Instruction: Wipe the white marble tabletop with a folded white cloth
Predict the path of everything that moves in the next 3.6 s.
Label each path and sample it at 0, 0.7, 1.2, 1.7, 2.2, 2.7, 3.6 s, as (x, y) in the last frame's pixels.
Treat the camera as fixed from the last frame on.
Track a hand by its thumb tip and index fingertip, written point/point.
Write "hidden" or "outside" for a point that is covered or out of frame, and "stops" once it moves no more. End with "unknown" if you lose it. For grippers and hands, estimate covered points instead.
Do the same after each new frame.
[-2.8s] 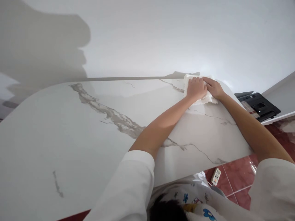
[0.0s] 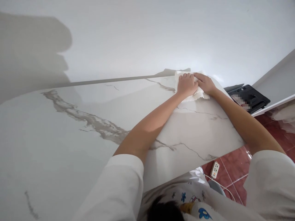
white cloth: (190, 87) (206, 120) (215, 133) (206, 103) (191, 85) (197, 82) (225, 110)
left hand: (195, 81)/(196, 78) (210, 114)/(208, 105) (221, 126)/(217, 114) (211, 98)/(209, 92) (196, 79)/(196, 76) (201, 77)/(199, 73) (232, 106)/(226, 98)
right hand: (195, 78)/(190, 75) (212, 113)/(203, 103) (222, 123)/(213, 113) (211, 96)/(205, 89) (196, 76)/(191, 74) (200, 74)/(195, 71) (230, 104)/(223, 97)

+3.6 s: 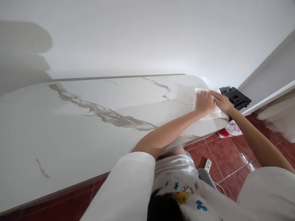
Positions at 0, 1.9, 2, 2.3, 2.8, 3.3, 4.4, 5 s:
white cloth: (208, 104) (150, 139) (147, 140) (147, 138) (135, 128) (149, 102) (149, 133) (137, 138)
left hand: (213, 100)/(209, 94) (138, 161)/(144, 142) (137, 162)/(143, 144) (136, 161)/(142, 154) (71, 91)/(92, 95) (85, 29)/(85, 16) (113, 162)/(113, 149) outside

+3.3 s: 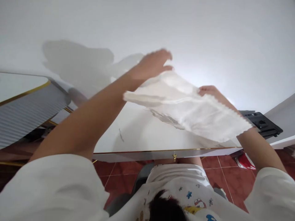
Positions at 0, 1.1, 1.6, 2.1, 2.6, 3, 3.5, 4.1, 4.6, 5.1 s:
white cloth: (189, 107) (181, 131) (190, 125) (182, 130) (182, 124) (179, 129) (182, 128) (183, 132) (181, 128) (175, 123)
left hand: (171, 65)/(171, 59) (159, 144)/(158, 136) (135, 100)/(138, 103) (172, 115)/(172, 113) (171, 136)/(169, 141) (178, 123)/(176, 125) (190, 111)/(195, 106) (182, 99)/(182, 80) (175, 108)/(176, 103) (175, 103)/(176, 103)
right hand: (195, 91)/(195, 96) (204, 125)/(199, 122) (231, 94)/(231, 90) (204, 123)/(200, 116) (208, 128)/(204, 126) (203, 128)/(201, 126) (192, 137)/(201, 118) (211, 115)/(205, 105) (198, 119)/(189, 115) (193, 120)/(190, 108)

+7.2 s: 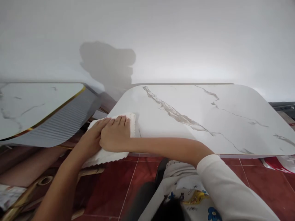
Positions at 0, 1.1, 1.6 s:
white cloth: (111, 141) (141, 94) (142, 96)
left hand: (107, 131)/(115, 115) (139, 85)/(141, 87) (138, 87)/(142, 86)
right hand: (104, 132)/(115, 119) (139, 87)/(140, 85) (139, 89)/(142, 84)

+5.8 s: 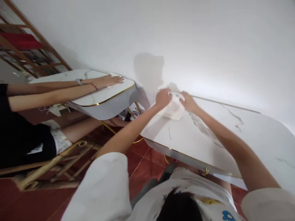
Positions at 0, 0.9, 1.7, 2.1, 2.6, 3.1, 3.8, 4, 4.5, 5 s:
white cloth: (173, 107) (173, 99) (158, 113) (149, 131) (164, 113) (172, 101) (174, 102) (172, 107) (164, 128) (173, 116)
left hand: (174, 98)/(173, 94) (173, 92)/(176, 91) (160, 105)/(163, 102) (151, 120)/(154, 114) (164, 104)/(167, 103) unknown
right hand: (180, 99)/(180, 95) (176, 93)/(178, 91) (160, 108)/(163, 102) (153, 124)/(157, 115) (166, 105)/(169, 102) (174, 95)/(175, 94) (176, 97)/(177, 94) (174, 102)/(175, 98) (166, 120)/(169, 113) (176, 108)/(176, 106)

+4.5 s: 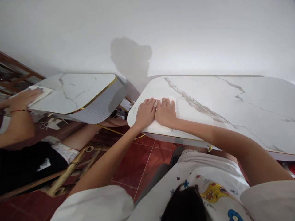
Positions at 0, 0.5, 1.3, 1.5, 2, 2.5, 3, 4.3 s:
white cloth: (157, 117) (166, 102) (173, 81) (173, 82) (173, 91) (165, 108) (171, 119) (181, 82)
left hand: (155, 106)/(158, 100) (163, 92)/(166, 90) (171, 74)/(174, 75) (172, 74)/(174, 75) (173, 82)/(175, 80) (164, 99)/(167, 95) (169, 108)/(170, 102) (179, 74)/(181, 76)
right hand: (157, 108)/(159, 100) (166, 93)/(166, 91) (175, 74)/(175, 75) (175, 74)/(175, 76) (174, 83)/(176, 81) (166, 102)/(168, 95) (172, 111)/(171, 105) (183, 74)/(182, 76)

